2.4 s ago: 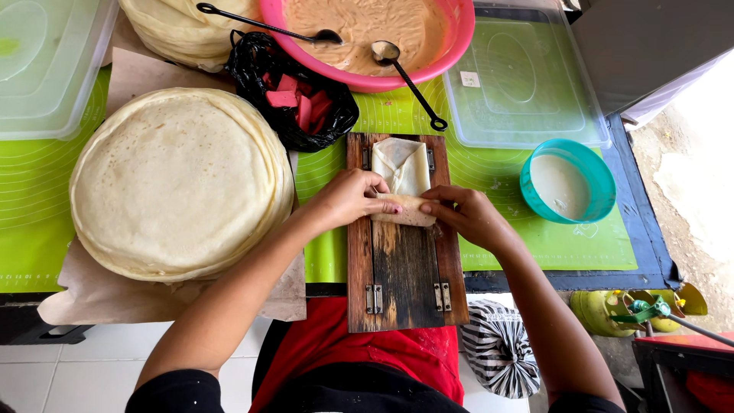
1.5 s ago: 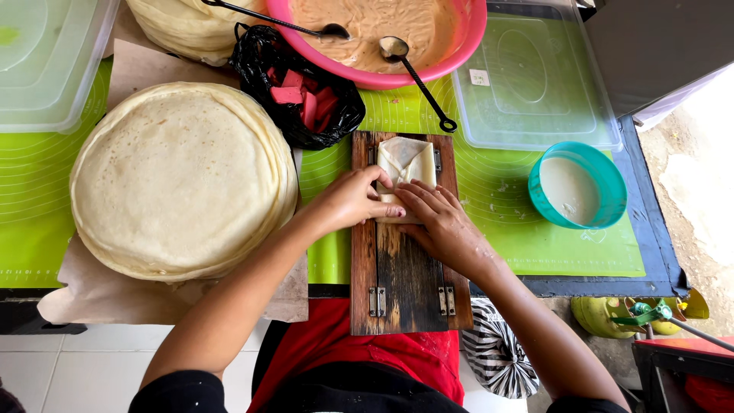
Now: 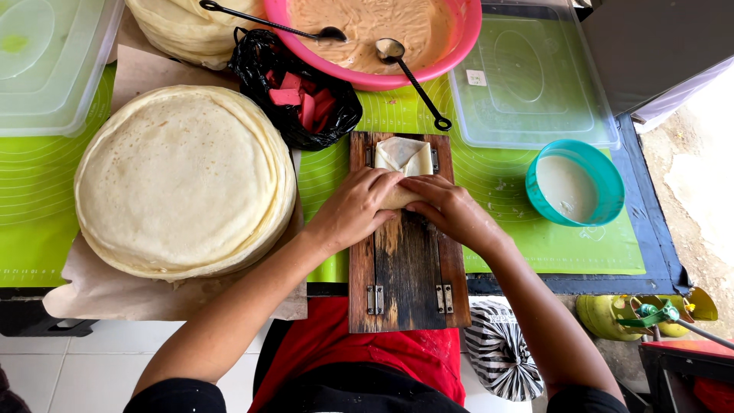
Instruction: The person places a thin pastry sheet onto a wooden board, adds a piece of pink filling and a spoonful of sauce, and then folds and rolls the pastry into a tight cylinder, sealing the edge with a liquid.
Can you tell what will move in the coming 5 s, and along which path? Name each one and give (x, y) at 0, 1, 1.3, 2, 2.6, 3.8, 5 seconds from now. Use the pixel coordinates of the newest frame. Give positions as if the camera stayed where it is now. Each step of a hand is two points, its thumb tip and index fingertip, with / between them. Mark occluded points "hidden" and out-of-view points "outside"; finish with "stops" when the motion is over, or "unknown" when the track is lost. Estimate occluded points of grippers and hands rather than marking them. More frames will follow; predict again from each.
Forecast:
filled pastry roll: (403, 184) (400, 173) (399, 168) (402, 166) (401, 162) (405, 161) (414, 264)
left hand: (395, 216)/(401, 174) (394, 190)/(393, 170) (397, 183)/(387, 168) (391, 186)/(393, 155) (394, 183)/(396, 145) (389, 174)/(395, 147) (400, 288)/(400, 244)
right hand: (408, 207)/(402, 182) (405, 191)/(401, 171) (407, 181)/(399, 159) (397, 196)/(396, 155) (410, 177)/(406, 147) (414, 177)/(407, 148) (580, 187)/(557, 168)

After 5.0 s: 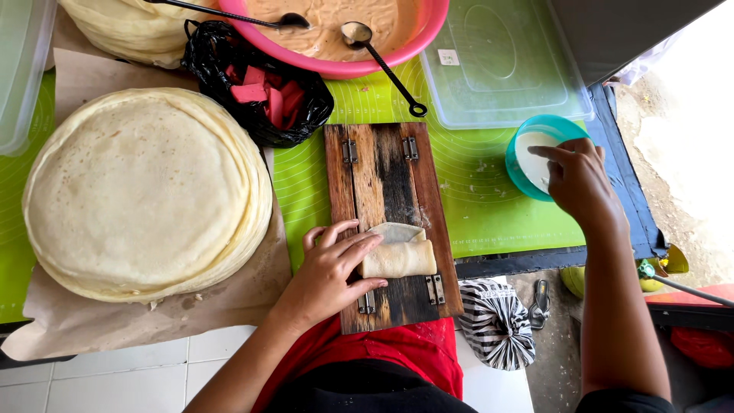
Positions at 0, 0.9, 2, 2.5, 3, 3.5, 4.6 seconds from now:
left hand: (384, 283)/(380, 239) (372, 280)/(368, 245) stops
right hand: (555, 164)/(532, 145) (420, 204)/(390, 211) (427, 217)/(399, 225) (476, 233)/(418, 224) (482, 226)/(414, 227) (456, 212)/(385, 221) (475, 214)/(403, 213)

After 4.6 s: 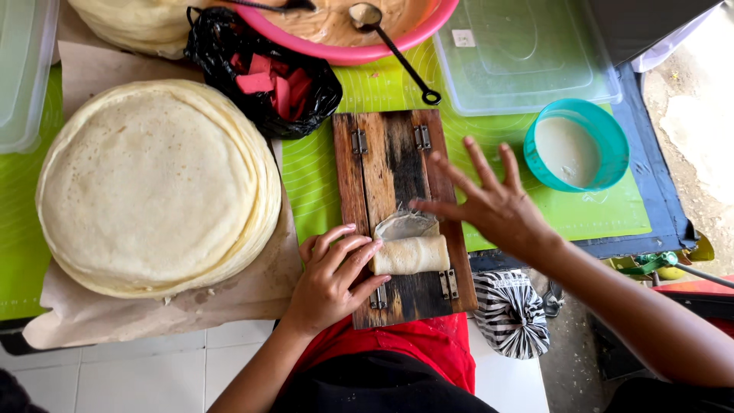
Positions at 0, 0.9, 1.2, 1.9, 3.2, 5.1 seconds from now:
filled pastry roll: (409, 252) (410, 250) (410, 247) (404, 228) (411, 212) outside
left hand: (387, 276)/(382, 241) (396, 276)/(392, 235) (403, 265)/(402, 232) (406, 238)/(394, 208) (413, 215)/(405, 209) unknown
right hand: (492, 205)/(417, 206) (482, 227)/(412, 215) (491, 239)/(428, 220) (430, 249)/(410, 218) (425, 203)/(399, 191) outside

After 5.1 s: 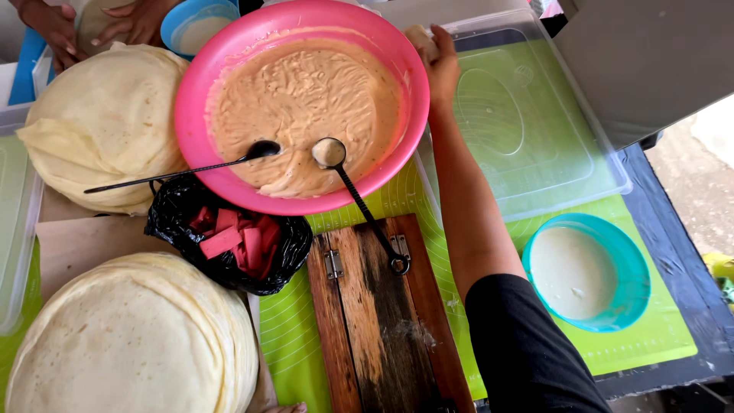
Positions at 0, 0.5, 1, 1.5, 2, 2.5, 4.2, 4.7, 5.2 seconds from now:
filled pastry roll: (422, 44) (419, 31) (433, 60) stops
thin round pastry sheet: (124, 350) (124, 350) (124, 350) (124, 350) (124, 350) (133, 351) hidden hidden (172, 289)
right hand: (429, 47)/(434, 28) (429, 35)/(435, 24) outside (478, 395)/(484, 373) (521, 349)/(529, 328) (519, 349)/(524, 327) (522, 339)/(525, 317) (527, 343)/(524, 323) outside

